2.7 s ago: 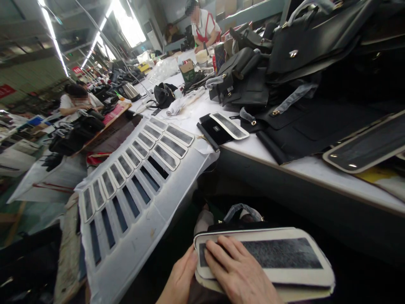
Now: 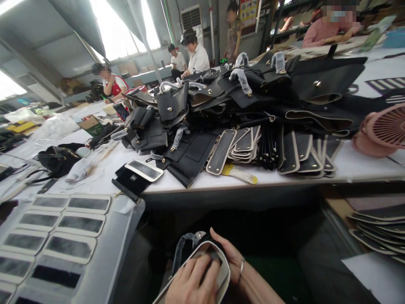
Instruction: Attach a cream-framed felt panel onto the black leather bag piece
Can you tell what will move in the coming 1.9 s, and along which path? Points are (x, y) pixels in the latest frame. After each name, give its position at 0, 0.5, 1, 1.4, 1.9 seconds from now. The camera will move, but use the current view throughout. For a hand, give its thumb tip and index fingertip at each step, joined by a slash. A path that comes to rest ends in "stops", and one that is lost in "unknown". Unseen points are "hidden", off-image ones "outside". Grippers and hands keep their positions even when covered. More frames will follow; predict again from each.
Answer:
cream-framed felt panel: (196, 280) (208, 282) (199, 282) (201, 280) (190, 294)
black leather bag piece: (177, 263) (218, 301) (224, 298) (223, 298) outside
left hand: (209, 276)/(217, 260) (200, 250)/(213, 239) (204, 246)/(215, 241) (205, 249)/(221, 246) (205, 249)/(220, 244)
right hand: (207, 227)/(203, 243) (205, 235)/(200, 248) (204, 236)/(208, 250) (209, 240)/(216, 249) (211, 264)/(210, 254)

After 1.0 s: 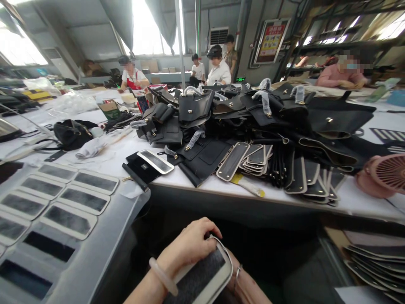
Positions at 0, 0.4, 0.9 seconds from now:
cream-framed felt panel: (199, 277) (202, 275) (194, 284)
black leather bag piece: (223, 296) (223, 296) outside
left hand: (211, 243)/(221, 240) (212, 245)/(227, 246) (212, 245)/(225, 244)
right hand: (206, 236)/(208, 251) (211, 240)/(216, 250) (219, 259)/(216, 251)

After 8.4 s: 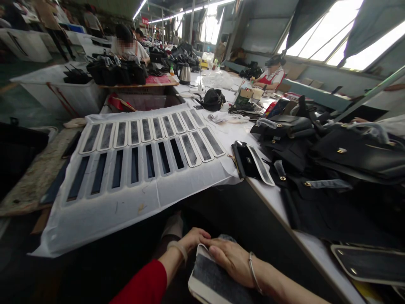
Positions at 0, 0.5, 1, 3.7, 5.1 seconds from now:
cream-framed felt panel: (220, 280) (221, 283) (243, 300) (239, 286) (249, 289)
black leather bag piece: (231, 255) (232, 256) (241, 266) (259, 275) (246, 263)
right hand: (209, 248)/(197, 248) (204, 247)/(192, 241) (237, 266)/(222, 248) outside outside

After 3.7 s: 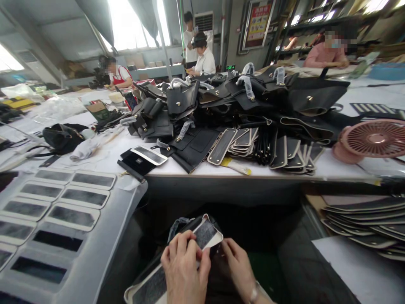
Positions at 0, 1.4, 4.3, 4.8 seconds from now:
cream-framed felt panel: (174, 266) (175, 261) (187, 250) (189, 248)
black leather bag piece: (184, 235) (164, 248) (199, 262) (197, 241)
left hand: (200, 247)/(201, 257) (171, 289)/(173, 295) (226, 201)/(227, 236) (224, 225)/(218, 229)
right hand: (221, 247)/(213, 243) (198, 298)/(183, 280) unknown

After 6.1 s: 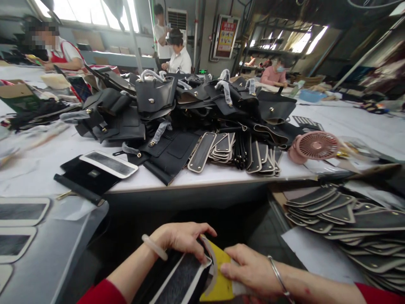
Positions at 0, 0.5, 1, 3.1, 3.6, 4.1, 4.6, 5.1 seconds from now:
cream-framed felt panel: (182, 279) (183, 276) (185, 274) (175, 286) (183, 276) (181, 280) (182, 281) (184, 273)
black leather bag piece: (161, 274) (162, 275) (164, 272) (195, 296) (202, 280) (200, 284) (202, 280) (205, 272)
yellow notched scraper tool: (221, 274) (218, 274) (213, 272) (212, 246) (198, 234) (189, 226) (205, 227) (200, 228)
left hand: (205, 274)/(216, 237) (207, 267)/(215, 233) (203, 264)/(214, 230) (188, 242)/(195, 234) (189, 242)/(197, 239) (188, 242)/(196, 250) (184, 244)/(179, 221) (186, 243)/(187, 223)
right hand: (221, 272)/(222, 275) (218, 271)/(220, 276) (213, 268)/(216, 282) (205, 245)/(195, 237) unknown

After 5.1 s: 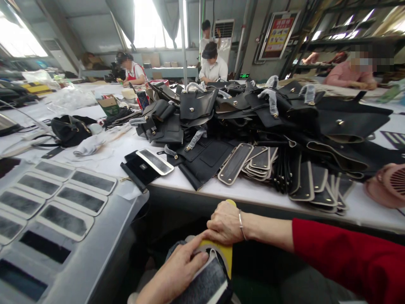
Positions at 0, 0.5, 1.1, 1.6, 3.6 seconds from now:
cream-framed felt panel: (204, 283) (204, 285) (205, 288) outside outside
black leather bag piece: (225, 294) (223, 300) outside outside outside
yellow notched scraper tool: (225, 245) (225, 250) (227, 258) (225, 283) (188, 276)
right hand: (202, 234)/(216, 233) (203, 237)/(218, 237) (205, 241)/(219, 242) (208, 251)/(221, 258) (179, 289)/(192, 276)

